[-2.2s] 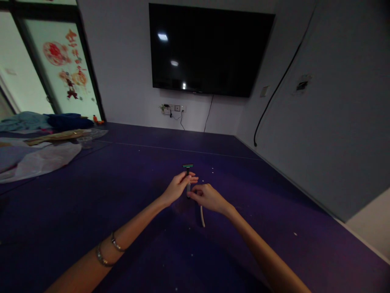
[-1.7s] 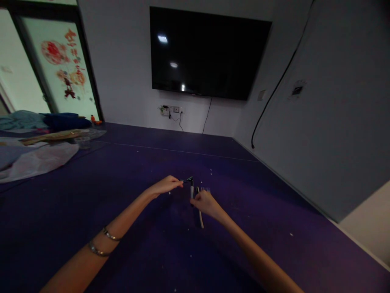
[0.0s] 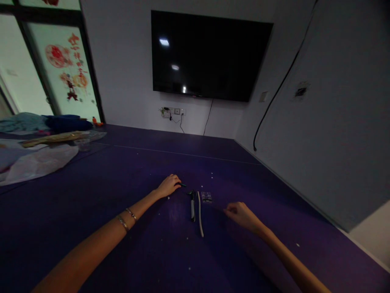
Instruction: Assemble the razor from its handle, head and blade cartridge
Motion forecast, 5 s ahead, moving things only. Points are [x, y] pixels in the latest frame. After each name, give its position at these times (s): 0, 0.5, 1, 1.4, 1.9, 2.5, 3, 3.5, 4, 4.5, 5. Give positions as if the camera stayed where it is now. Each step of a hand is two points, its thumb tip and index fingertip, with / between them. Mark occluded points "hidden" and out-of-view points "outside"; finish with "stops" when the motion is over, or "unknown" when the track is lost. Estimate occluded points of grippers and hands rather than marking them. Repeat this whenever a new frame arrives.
grey and black razor handle: [193, 208] [193, 208] [193, 208] [193, 208] [193, 208] [193, 208] [193, 208] [193, 208] [193, 206] [195, 204] [197, 192]
small dark razor head: [183, 186] [184, 185] [193, 186] [199, 188] [206, 191] [206, 194] [206, 195] [208, 192] [207, 195] [207, 195] hidden
left hand: [182, 186]/[182, 184] [182, 184]/[182, 186] [191, 184]/[192, 187] [196, 188]/[197, 192] [204, 200]/[205, 186] [205, 202]/[207, 193] [204, 203]/[206, 197] [204, 193]/[206, 185] [194, 211]/[187, 211] [197, 209]/[191, 208] [198, 200]/[194, 202]
right hand: [225, 210]/[229, 218] [227, 211]/[230, 218] [214, 197]/[210, 194] [205, 190]/[202, 189] [213, 190]/[211, 190] [211, 195]/[208, 195] [211, 195]/[208, 197] [216, 192]/[213, 192] [222, 184]/[221, 188] [223, 189]/[222, 193] [212, 194]/[211, 190]

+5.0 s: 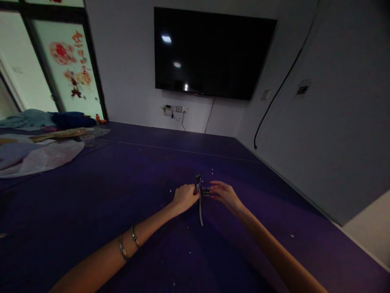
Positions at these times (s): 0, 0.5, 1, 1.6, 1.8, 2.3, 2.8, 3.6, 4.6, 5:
grey and black razor handle: [197, 186] [215, 185] [253, 203] [253, 200] [254, 201] [257, 206] stops
long curved white handle: [200, 207] [200, 207] [202, 205] [201, 203] [207, 199] [229, 202] [272, 203] [268, 207] [274, 211] [274, 211]
blade cartridge pack: [207, 193] [207, 193] [207, 193] [207, 193] [207, 193] [207, 193] [207, 190] [207, 190] [255, 201] [272, 204]
left hand: [199, 193]/[195, 195] [214, 195]/[209, 194] [206, 209]/[199, 210] [200, 206]/[196, 209] [204, 202]/[200, 206] [225, 207]/[220, 207] [207, 192]/[206, 184] [204, 194]/[206, 183] [227, 207]/[226, 193] [212, 199]/[211, 193]
right hand: [212, 188]/[211, 184] [213, 189]/[215, 186] [251, 199]/[249, 198] [254, 201]/[254, 205] [242, 197]/[241, 193] [222, 192]/[222, 189] [265, 196]/[263, 198] [262, 199]/[263, 204] [255, 209]/[248, 195] [278, 211]/[268, 200]

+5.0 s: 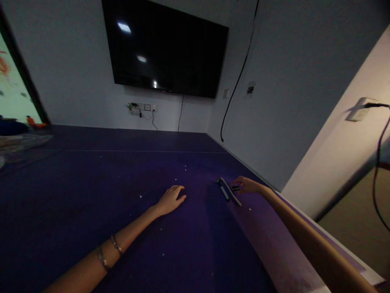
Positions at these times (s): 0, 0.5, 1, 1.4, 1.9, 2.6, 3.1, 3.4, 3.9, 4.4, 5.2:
grey and black razor handle: [224, 192] [224, 192] [224, 192] [224, 192] [224, 192] [224, 192] [224, 192] [224, 192] [224, 192] [223, 190] [202, 183]
left hand: [185, 196]/[185, 190] [185, 197]/[185, 192] [185, 197]/[185, 192] [172, 191]/[172, 187] [142, 189]/[140, 184] [140, 192]/[140, 187] [140, 193]/[140, 187] [140, 192]/[140, 187] [139, 192]/[139, 186] [139, 192]/[139, 186] [192, 186]/[192, 191]
right hand: [240, 193]/[233, 185] [239, 193]/[232, 189] [239, 192]/[231, 189] [229, 182]/[224, 178] [198, 194]/[195, 187] [196, 195]/[195, 189] [196, 195]/[195, 189] [196, 195]/[195, 189] [226, 184]/[222, 183] [226, 196]/[226, 195] [207, 189]/[205, 190]

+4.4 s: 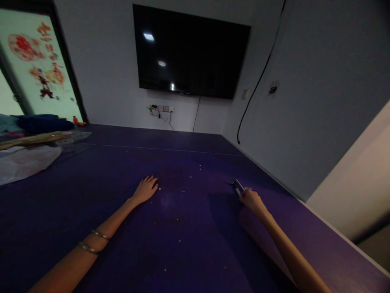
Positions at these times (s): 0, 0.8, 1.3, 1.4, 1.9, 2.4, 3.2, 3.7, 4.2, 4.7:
grey and black razor handle: [238, 191] [217, 181] [201, 181] [200, 181] [178, 183] [176, 186] stops
long curved white handle: [239, 185] [239, 185] [239, 185] [239, 185] [239, 185] [241, 189] [243, 191] [199, 192] [186, 189] [186, 189]
left hand: [157, 185]/[157, 179] [207, 183]/[207, 189] [207, 181]/[203, 189] [204, 182]/[201, 189] [179, 179]/[176, 185] [178, 184]/[175, 187] [179, 186]/[175, 189] [179, 186]/[175, 189] [180, 186]/[176, 188] [179, 182]/[175, 186]
right hand: [241, 198]/[241, 198] [221, 188]/[219, 189] [208, 194]/[203, 189] [204, 194]/[201, 190] [230, 190]/[227, 190] [246, 192]/[245, 194] [244, 196]/[247, 201] [199, 193]/[202, 199] [185, 189]/[188, 191] [193, 186]/[195, 190]

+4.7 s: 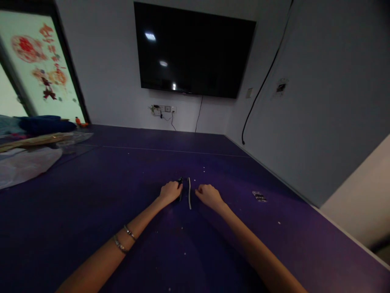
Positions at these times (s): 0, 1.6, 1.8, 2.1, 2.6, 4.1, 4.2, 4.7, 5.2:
blade cartridge pack: [260, 196] hidden [259, 195] [243, 188] [201, 185] [200, 186] stops
left hand: [182, 185]/[178, 189] [176, 186]/[174, 189] [176, 186]/[174, 189] [176, 187]/[175, 189] [176, 187]/[175, 189] [176, 187]/[176, 189] [176, 188]/[175, 189] [164, 179]/[163, 180] [161, 181]/[159, 177]

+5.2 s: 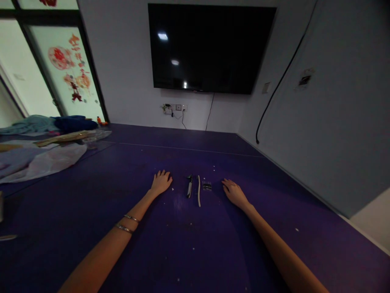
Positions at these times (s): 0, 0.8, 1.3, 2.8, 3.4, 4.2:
grey and black razor handle: [190, 187] [190, 187] [190, 188] hidden [179, 177] [181, 173]
left hand: [171, 178]/[170, 174] [171, 177]/[170, 174] [195, 183]/[189, 182] unknown

